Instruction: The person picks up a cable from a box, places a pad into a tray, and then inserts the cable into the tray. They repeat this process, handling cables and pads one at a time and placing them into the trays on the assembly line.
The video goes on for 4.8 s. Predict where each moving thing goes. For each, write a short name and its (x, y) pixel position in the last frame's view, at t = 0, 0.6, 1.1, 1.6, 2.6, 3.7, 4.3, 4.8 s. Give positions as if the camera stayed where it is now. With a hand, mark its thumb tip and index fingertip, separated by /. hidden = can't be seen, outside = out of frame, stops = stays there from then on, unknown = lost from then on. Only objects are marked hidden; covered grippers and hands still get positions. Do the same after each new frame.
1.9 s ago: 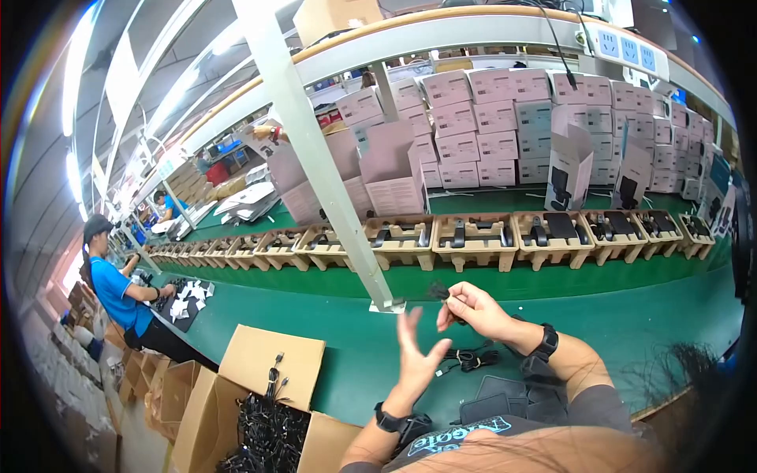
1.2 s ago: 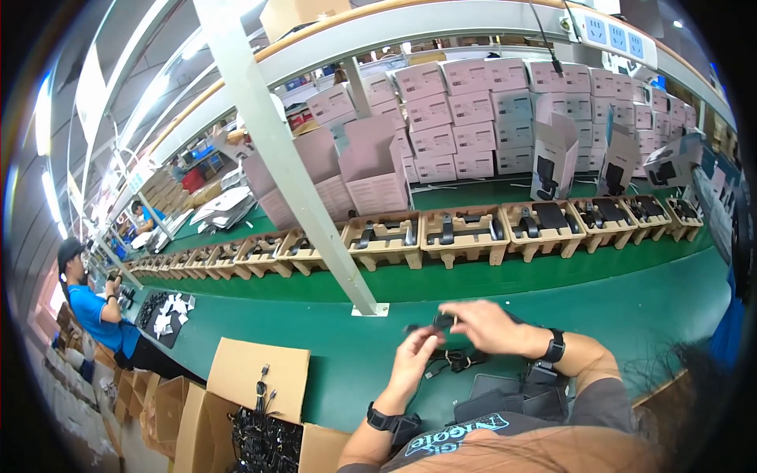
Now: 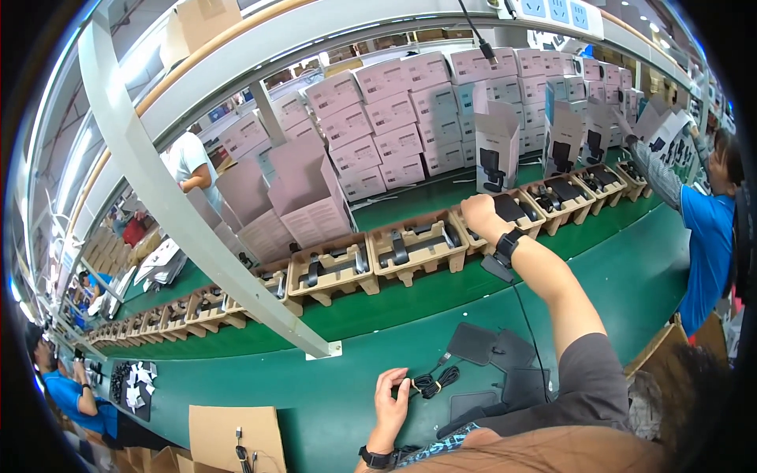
coiled black cable: (416, 384) (416, 384) (416, 384) (416, 384) (416, 384) (370, 392) (318, 347) (307, 338)
dark square pad: (471, 343) (471, 343) (471, 343) (447, 351) (428, 217) (423, 234) stops
left hand: (409, 380)/(407, 371) (403, 383)/(402, 375) (393, 383)/(393, 377) (395, 388)/(392, 380) outside outside outside (333, 389)/(340, 376)
right hand: (471, 216)/(472, 215) (467, 212)/(473, 207) (467, 210)/(467, 210) (453, 379)/(441, 341) (437, 210)/(439, 197) (374, 405)/(375, 386) (317, 365)/(310, 347) (286, 352)/(284, 356)

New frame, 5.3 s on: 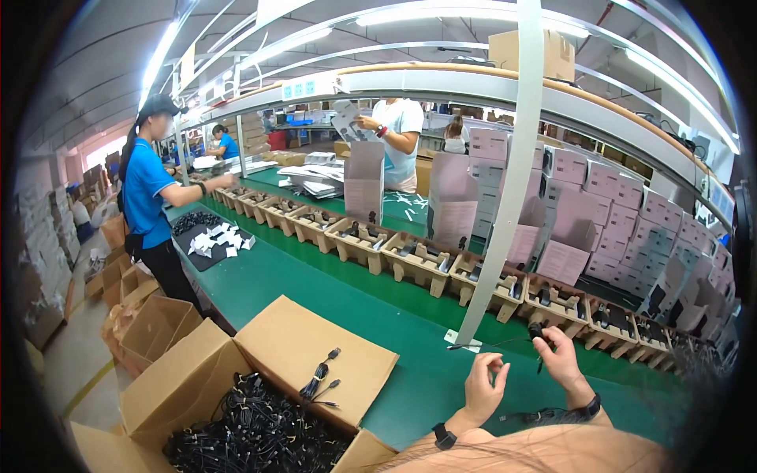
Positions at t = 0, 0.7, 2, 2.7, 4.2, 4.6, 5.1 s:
coiled black cable: (538, 335) (582, 379) hidden (594, 296) hidden hidden hidden
coiled black cable: (546, 415) (546, 415) (546, 415) (546, 415) (476, 388) (471, 385) (465, 375)
dark square pad: (553, 429) (553, 429) (553, 429) (553, 429) (556, 360) (567, 291) (566, 296)
left hand: (512, 366)/(502, 355) (517, 390)/(524, 409) (478, 386)/(478, 382) (470, 385)/(471, 381) (471, 396)/(470, 388) (467, 392)/(466, 385) (460, 377)/(458, 369)
right hand: (537, 341)/(539, 337) (528, 386)/(536, 356) (595, 314)/(595, 312) (586, 307)/(592, 310) (559, 357)/(568, 349) (574, 289)/(585, 285) (495, 338)/(500, 330)

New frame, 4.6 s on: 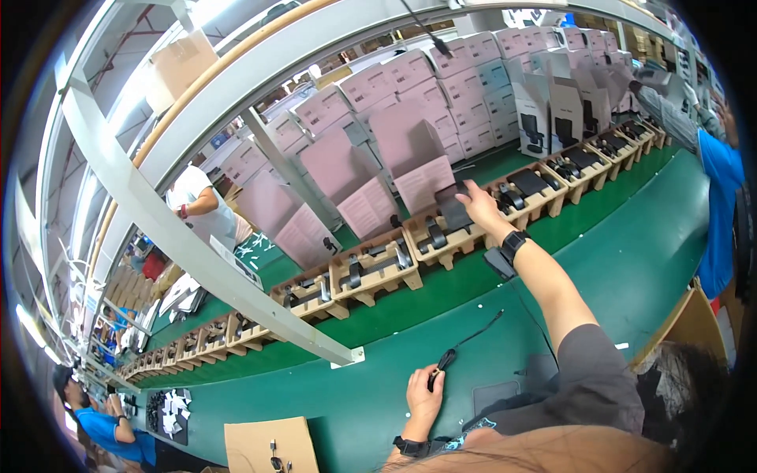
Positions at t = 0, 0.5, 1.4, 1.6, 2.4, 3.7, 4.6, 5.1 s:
coiled black cable: (444, 363) (433, 356) (423, 360) (423, 361) hidden hidden hidden hidden
dark square pad: (454, 206) (454, 221) stops
dark square pad: (554, 367) (554, 367) (554, 367) (554, 367) (554, 367) (554, 367) (509, 373) (446, 301)
dark square pad: hidden hidden hidden hidden hidden hidden (472, 401) (436, 352)
stack of dark square pads: (496, 399) (496, 399) (496, 399) (496, 399) (496, 399) (496, 399) (463, 410) (413, 388)
left hand: (445, 373)/(439, 368) (426, 368)/(420, 361) (427, 363)/(405, 353) (429, 366)/(399, 352) (406, 381)/(392, 367) (390, 390)/(386, 380) (441, 434)/(442, 404) (394, 404)/(384, 383)
right hand: (461, 196)/(469, 181) (423, 315)/(420, 304) (414, 373)/(392, 359) (423, 377)/(400, 357) (438, 221)/(440, 218) (427, 228)/(427, 225) (488, 415)/(468, 373) (410, 308)/(409, 299)

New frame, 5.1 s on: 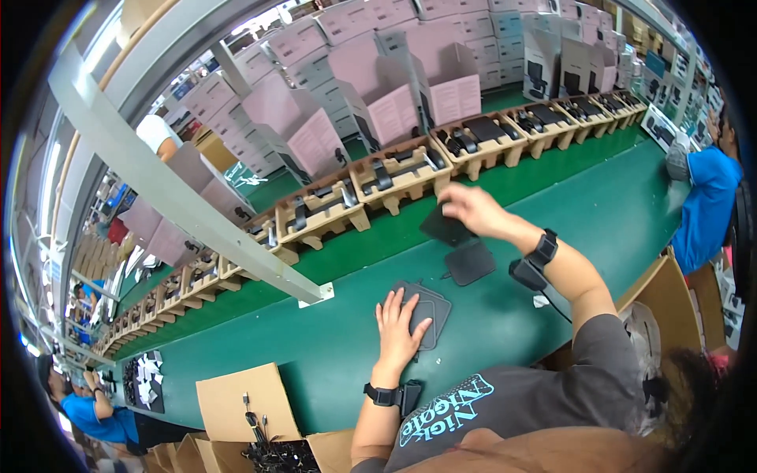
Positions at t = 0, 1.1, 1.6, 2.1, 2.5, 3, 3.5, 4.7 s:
coiled black cable: (253, 422) (253, 422) (253, 422) (243, 444) (242, 439) (242, 435) (237, 420) (287, 312)
tangled bunch of black cables: (278, 459) (278, 459) (278, 459) (278, 459) outside outside outside (234, 390)
dark square pad: (447, 225) (417, 152) hidden hidden hidden hidden hidden (415, 157)
stack of dark square pads: (422, 313) (267, 424) stops
left hand: (428, 321)/(416, 298) outside (300, 472)/outside (300, 472)/outside outside outside outside (206, 385)/(199, 386)
right hand: (448, 209)/(446, 200) (430, 149)/(432, 137) (319, 277)/(307, 273) (261, 420)/(244, 419) (258, 423)/(247, 419) (258, 421)/(247, 417) (257, 404)/(249, 397) (313, 302)/(316, 298)

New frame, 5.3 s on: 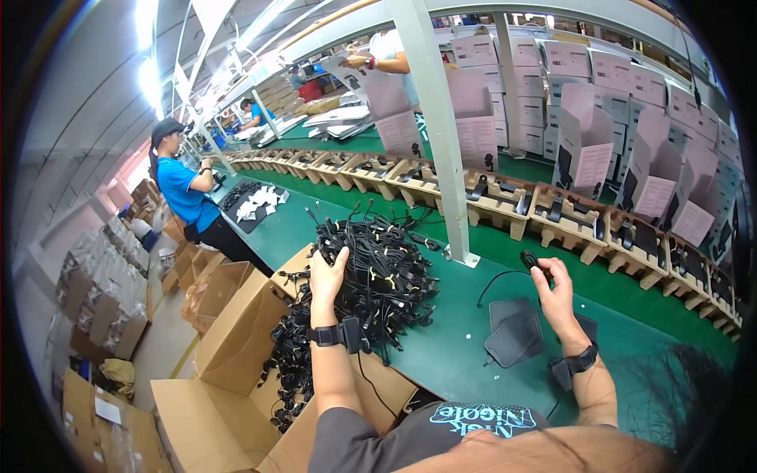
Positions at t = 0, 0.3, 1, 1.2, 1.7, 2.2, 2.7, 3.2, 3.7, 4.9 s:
coiled black cable: (531, 261) (537, 261) (521, 323) (528, 333) (638, 225) hidden hidden hidden hidden hidden
tangled bunch of black cables: (373, 278) (327, 245) stops
dark square pad: (585, 328) (585, 328) (585, 328) (585, 328) (585, 328) (585, 328) (585, 328) (585, 328) (585, 328) (591, 212)
left hand: (351, 249)/(325, 246) (391, 264)/(337, 239) (534, 315)/(529, 329) (530, 322)/(532, 331) (488, 277)/(485, 269) (479, 276)/(474, 266) (473, 277)/(469, 266) (468, 276)/(467, 266) (463, 273)/(462, 262) (452, 266)/(456, 262)
right hand: (539, 271)/(542, 267) (541, 275)/(543, 270) (535, 310)/(533, 285) (534, 340)/(529, 314) (635, 225)/(642, 225) (626, 228)/(628, 228) (617, 224)/(629, 224) (620, 225)/(629, 219) (625, 229)/(627, 228) (605, 223)/(607, 215)

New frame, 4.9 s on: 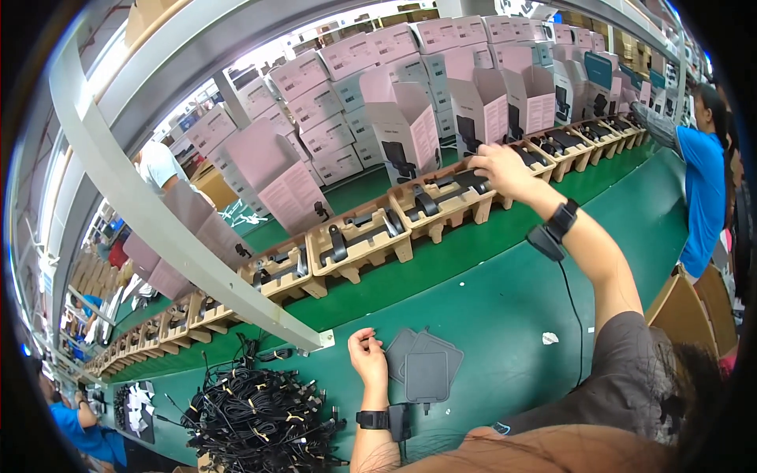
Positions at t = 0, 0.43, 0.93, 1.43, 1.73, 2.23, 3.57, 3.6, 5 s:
coiled black cable: hidden hidden hidden hidden hidden hidden (356, 334) (357, 339) (411, 181)
dark square pad: (471, 179) (460, 184) (452, 195) (448, 185) (448, 185) (448, 185) (448, 185) (448, 185) hidden
left hand: (372, 339)/(371, 332) (367, 343)/(367, 338) (363, 347)/(362, 342) (355, 344)/(354, 338) (361, 339)/(360, 335) (367, 337)/(365, 336) (345, 348)/(317, 338) (342, 348)/(310, 339) (319, 350)/(314, 345)
right hand: (480, 177)/(478, 169) (451, 174)/(450, 176) (442, 194)/(442, 196) (414, 255)/(409, 241) (416, 399)/(383, 380) (273, 414)/(265, 398) (360, 341)/(365, 331) (361, 346)/(366, 335) (409, 187)/(424, 184)

